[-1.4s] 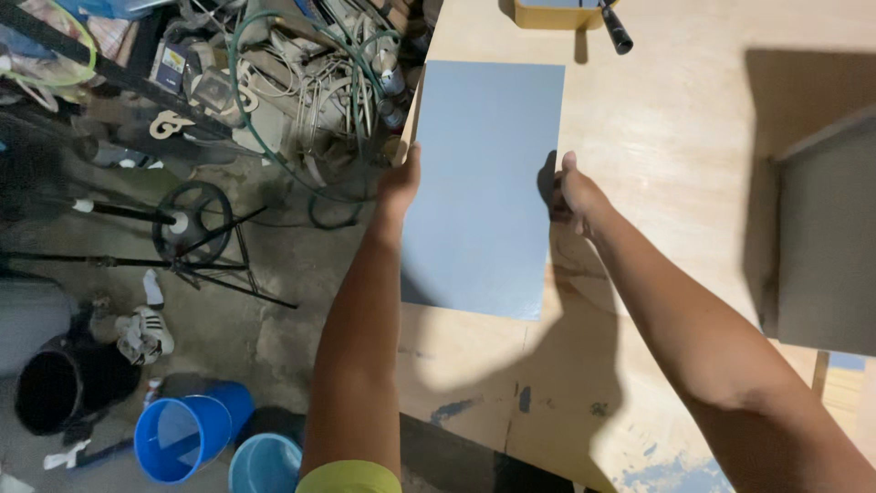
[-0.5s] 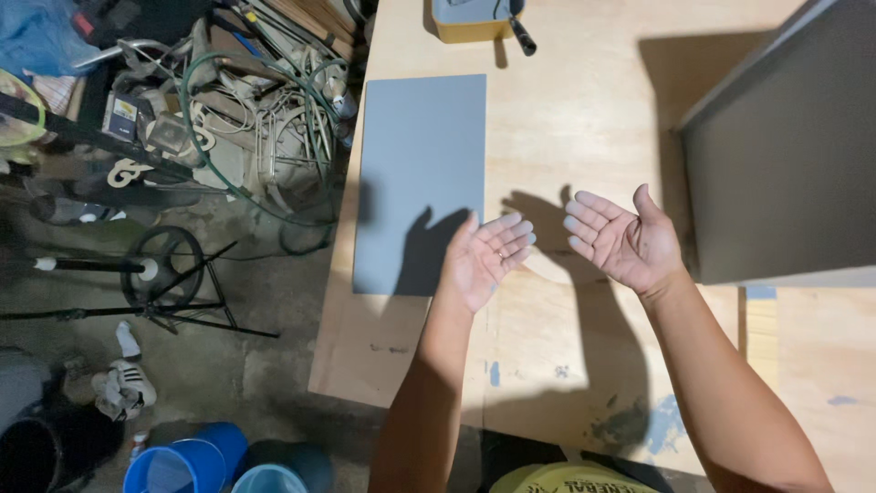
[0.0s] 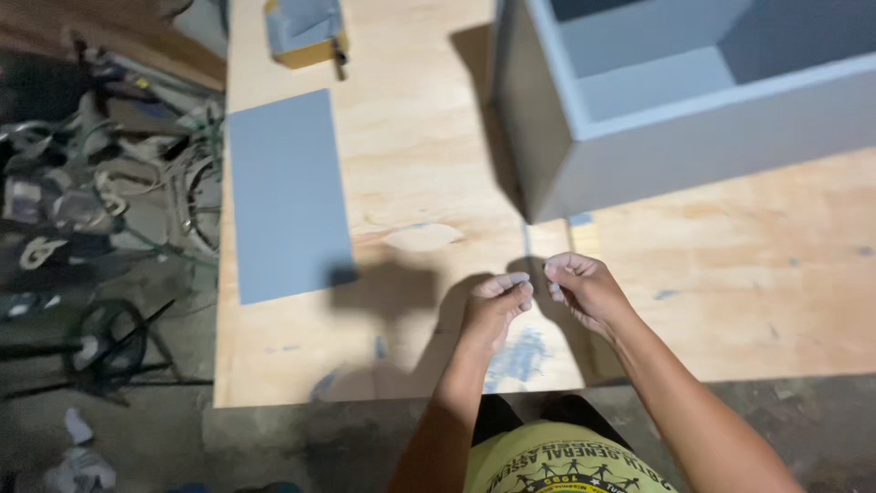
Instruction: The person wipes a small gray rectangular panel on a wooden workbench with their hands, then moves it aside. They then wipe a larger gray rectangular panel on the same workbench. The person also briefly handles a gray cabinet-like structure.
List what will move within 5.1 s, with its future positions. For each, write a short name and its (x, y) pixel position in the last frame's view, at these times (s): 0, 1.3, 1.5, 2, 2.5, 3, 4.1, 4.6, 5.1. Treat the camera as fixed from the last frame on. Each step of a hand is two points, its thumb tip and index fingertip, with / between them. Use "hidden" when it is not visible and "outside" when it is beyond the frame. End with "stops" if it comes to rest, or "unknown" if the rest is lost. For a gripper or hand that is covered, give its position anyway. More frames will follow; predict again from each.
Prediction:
long gray wooden cabinet: (698, 89) (698, 89) (698, 89) (698, 89) (705, 51) (699, 67) (732, 64) (752, 56) (776, 92)
left hand: (530, 286)/(526, 278) outside outside outside outside outside outside outside outside
right hand: (548, 269)/(545, 268) outside outside outside outside outside outside outside outside

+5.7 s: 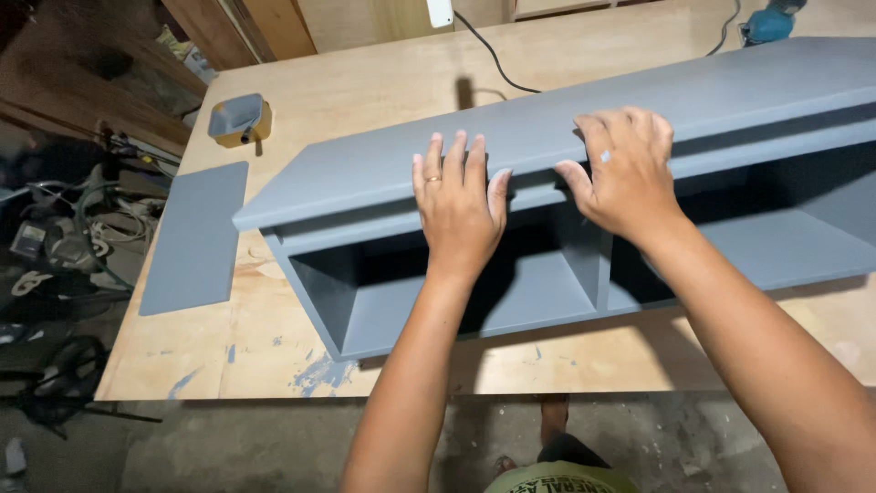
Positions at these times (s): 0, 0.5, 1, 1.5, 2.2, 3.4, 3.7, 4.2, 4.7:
long gray wooden cabinet: (589, 192) (596, 224) (594, 231) (592, 247) (579, 260) (580, 236) stops
left hand: (508, 171)/(479, 141) (532, 275)/(505, 243) (543, 338)/(515, 303) (547, 372)/(521, 339) (557, 409)/(545, 373) (617, 373)/(589, 327) (560, 382)/(544, 340) (535, 386)/(526, 346) (503, 404)/(492, 362)
right hand: (558, 166)/(579, 118) (576, 270)/(601, 205) (580, 334)/(611, 268) (583, 371)/(611, 309) (592, 390)/(615, 355) (757, 341)/(797, 297) (570, 399)/(606, 313) (703, 372)/(712, 323) (637, 367)/(630, 321)

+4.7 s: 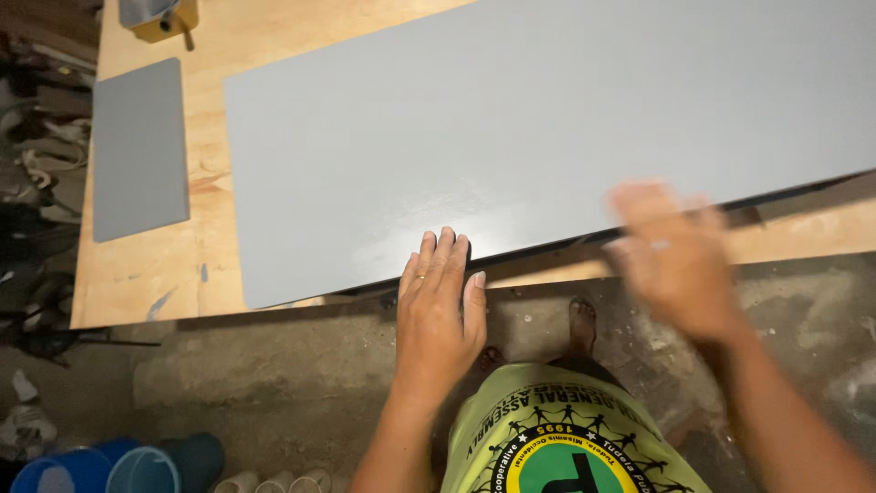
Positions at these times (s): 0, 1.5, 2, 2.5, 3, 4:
left hand: (478, 280)/(465, 239) (249, 359)/(220, 310) (246, 358)/(221, 316) (242, 344)/(226, 305) (309, 315)/(276, 282) (437, 271)/(403, 230)
right hand: (618, 237)/(615, 191) (355, 228)/(392, 176) (278, 298)/(274, 256) (269, 246)/(269, 203) (236, 209)/(218, 179) (491, 119)/(488, 73)

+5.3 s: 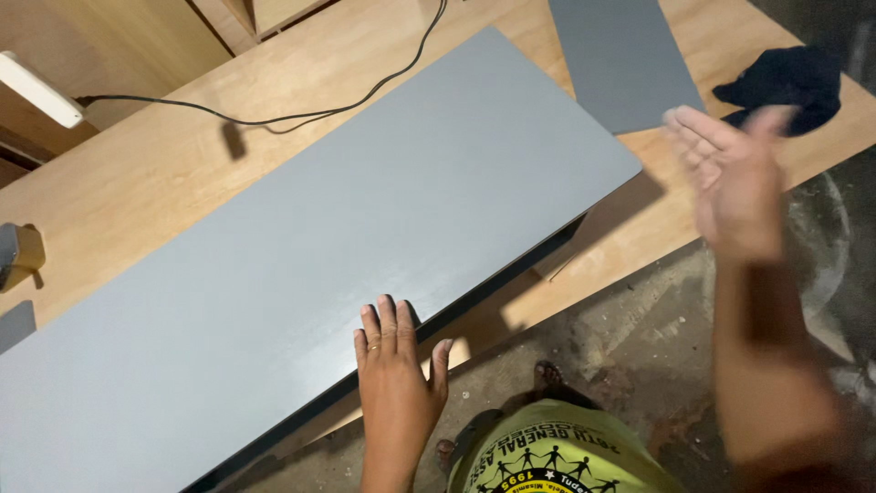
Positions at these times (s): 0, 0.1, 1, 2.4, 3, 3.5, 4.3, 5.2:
left hand: (450, 342)/(400, 301) (458, 337)/(409, 295) (532, 324)/(499, 279) (480, 350)/(423, 311) (505, 309)/(451, 271) (464, 270)/(414, 246) (374, 292)/(340, 263) outside
right hand: (742, 142)/(681, 110) (804, 119)/(686, 98) (504, 258)/(483, 231) (473, 145)/(462, 124) (382, 234)/(358, 215) (426, 136)/(410, 127) (455, 68)/(478, 32) (42, 481)/(43, 427)

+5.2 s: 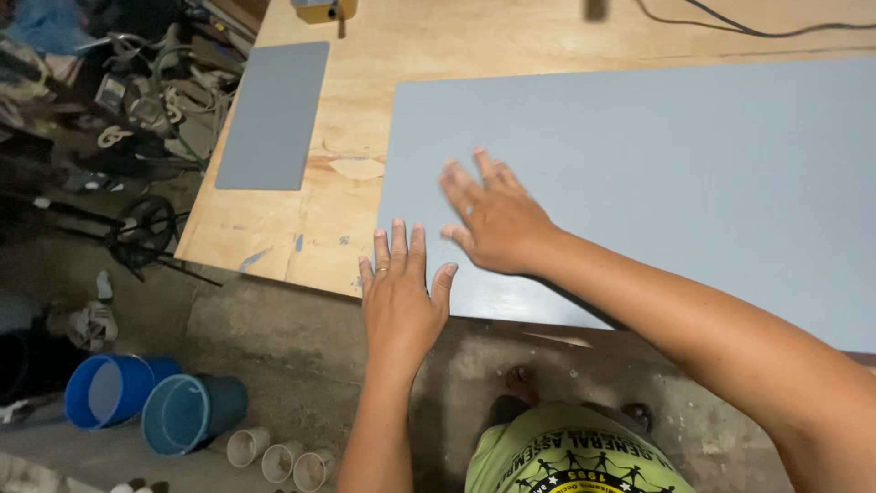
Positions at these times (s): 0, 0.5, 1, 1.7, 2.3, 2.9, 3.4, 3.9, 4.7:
left hand: (456, 266)/(419, 231) (420, 266)/(382, 238) (422, 256)/(385, 228) (461, 225)/(426, 187) (509, 234)/(480, 187) (500, 255)/(477, 205) (520, 260)/(495, 207) (600, 298)/(584, 238) (657, 325)/(653, 258)
right hand: (447, 228)/(450, 179) (405, 128)/(420, 86) (388, 146)/(401, 100) (473, 192)/(469, 147) (573, 158)/(610, 118) (549, 154)/(559, 122) (642, 175)/(659, 140) (778, 274)/(781, 236) outside

